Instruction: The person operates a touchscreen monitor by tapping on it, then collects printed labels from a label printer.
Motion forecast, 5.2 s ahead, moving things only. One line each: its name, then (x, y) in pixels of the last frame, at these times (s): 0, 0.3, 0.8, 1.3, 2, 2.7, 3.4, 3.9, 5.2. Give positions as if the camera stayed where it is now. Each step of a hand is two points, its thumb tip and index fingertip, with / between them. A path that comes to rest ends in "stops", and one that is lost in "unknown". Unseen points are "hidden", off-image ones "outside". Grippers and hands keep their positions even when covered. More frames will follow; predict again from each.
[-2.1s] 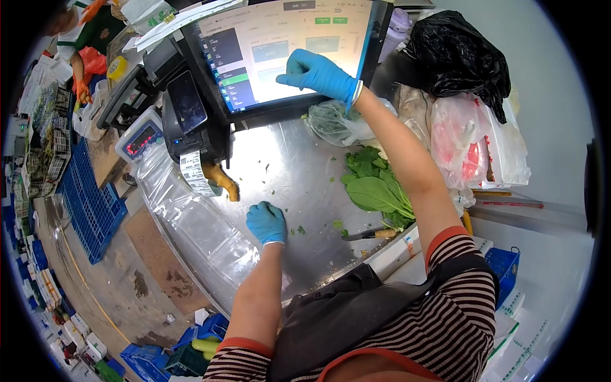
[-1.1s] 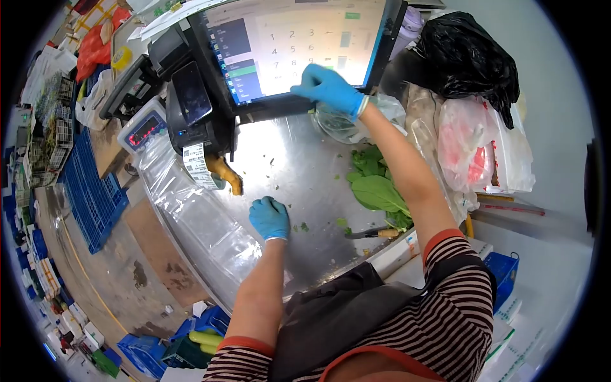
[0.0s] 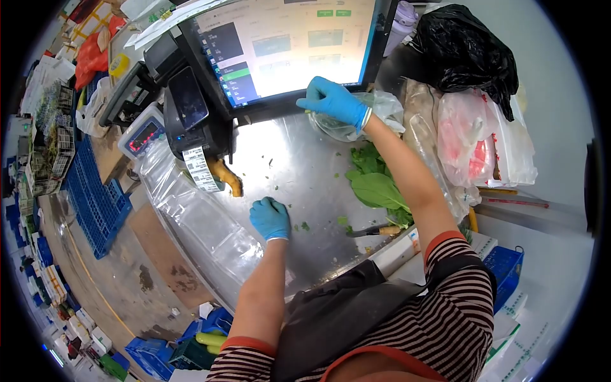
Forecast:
right hand: (299, 104)/(313, 102) (293, 112)/(311, 108) (286, 98)/(305, 95) (282, 94)/(303, 89) (275, 71)/(297, 68) (274, 89)/(294, 84) (287, 85)/(304, 83) (268, 84)/(286, 81) (289, 115)/(307, 110)

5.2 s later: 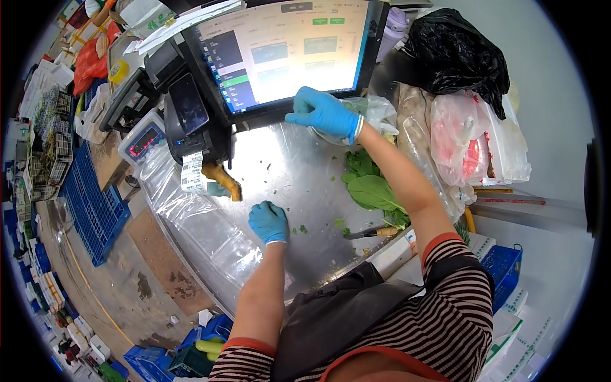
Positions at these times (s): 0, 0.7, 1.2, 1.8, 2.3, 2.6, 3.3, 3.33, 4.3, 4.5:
right hand: (287, 119)/(304, 115) (277, 93)/(296, 88) (275, 99)/(292, 91) (274, 85)/(295, 78) (272, 71)/(293, 69) (267, 90)/(287, 83) (294, 107)/(310, 104) (295, 105)/(311, 103) (327, 183)/(344, 177) (337, 221)/(355, 215)

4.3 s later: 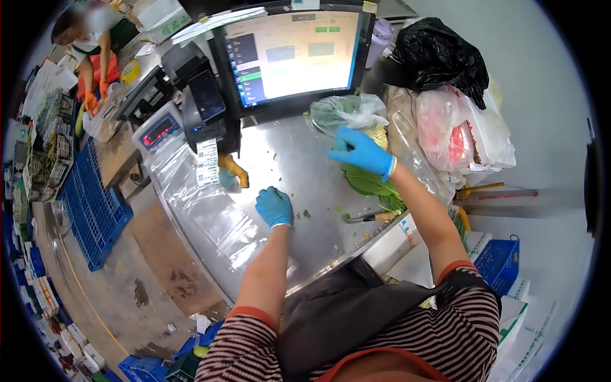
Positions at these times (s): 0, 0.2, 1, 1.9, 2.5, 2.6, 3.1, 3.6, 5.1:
left hand: (276, 192)/(274, 194) (276, 192)/(274, 194) (317, 223)/(276, 192) unknown
right hand: (330, 155)/(344, 151) (341, 182)/(356, 177) (302, 115)/(315, 111) (276, 75)/(291, 75) (285, 105)/(297, 104) (298, 103)/(309, 102) (294, 110)/(307, 110) (291, 117)/(304, 116) (284, 97)/(297, 96)

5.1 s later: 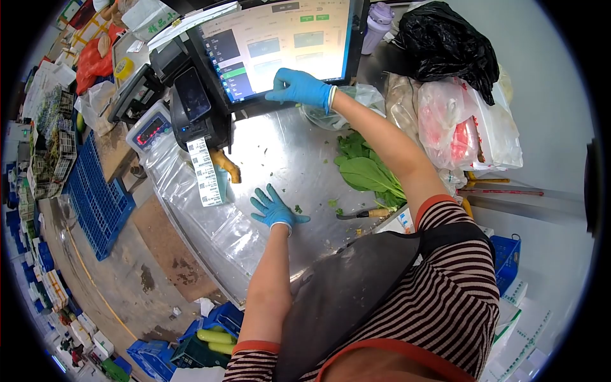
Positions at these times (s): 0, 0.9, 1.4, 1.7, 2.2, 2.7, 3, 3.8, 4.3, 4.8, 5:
right hand: (266, 97)/(281, 94) (255, 75)/(273, 73) (260, 98)/(275, 95) (289, 86)/(303, 86) (278, 109)/(292, 109) (273, 113)/(287, 112) (271, 112)/(285, 111) (270, 112)/(284, 112) (265, 106)/(280, 103) (263, 88)/(279, 85) (264, 72)/(281, 68)

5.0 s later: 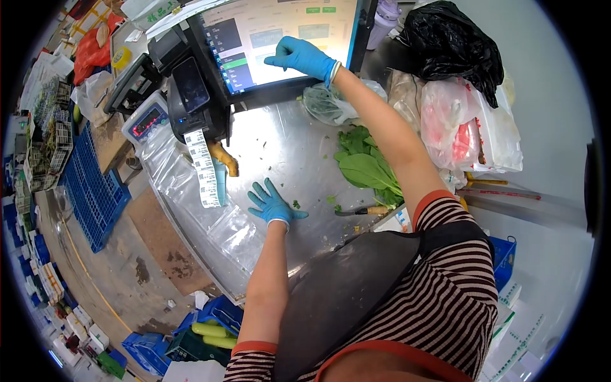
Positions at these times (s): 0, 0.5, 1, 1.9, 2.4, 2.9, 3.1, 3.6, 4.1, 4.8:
right hand: (266, 63)/(284, 60) (265, 56)/(283, 57) (272, 52)/(286, 52) (286, 91)/(299, 91) (281, 104)/(295, 103) (281, 104)/(297, 104) (281, 104)/(295, 103) (271, 63)/(286, 61) (269, 64)/(284, 63) (288, 87)/(302, 87)

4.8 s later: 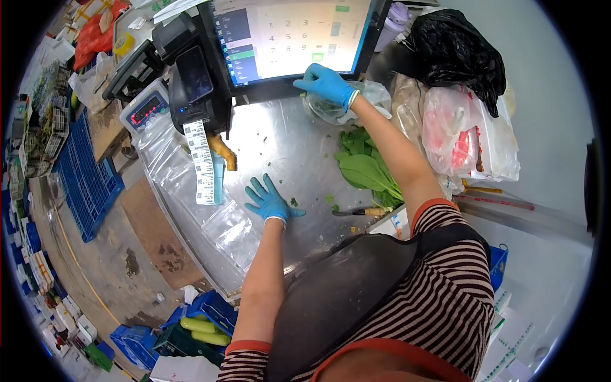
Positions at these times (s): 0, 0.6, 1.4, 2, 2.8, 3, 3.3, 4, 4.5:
right hand: (295, 83)/(308, 84) (288, 92)/(302, 93) (284, 100)/(298, 100) (282, 100)/(296, 100) (274, 50)/(290, 52) (269, 77)/(286, 76) (256, 70)/(273, 70) (298, 75)/(312, 78) (286, 89)/(301, 89)

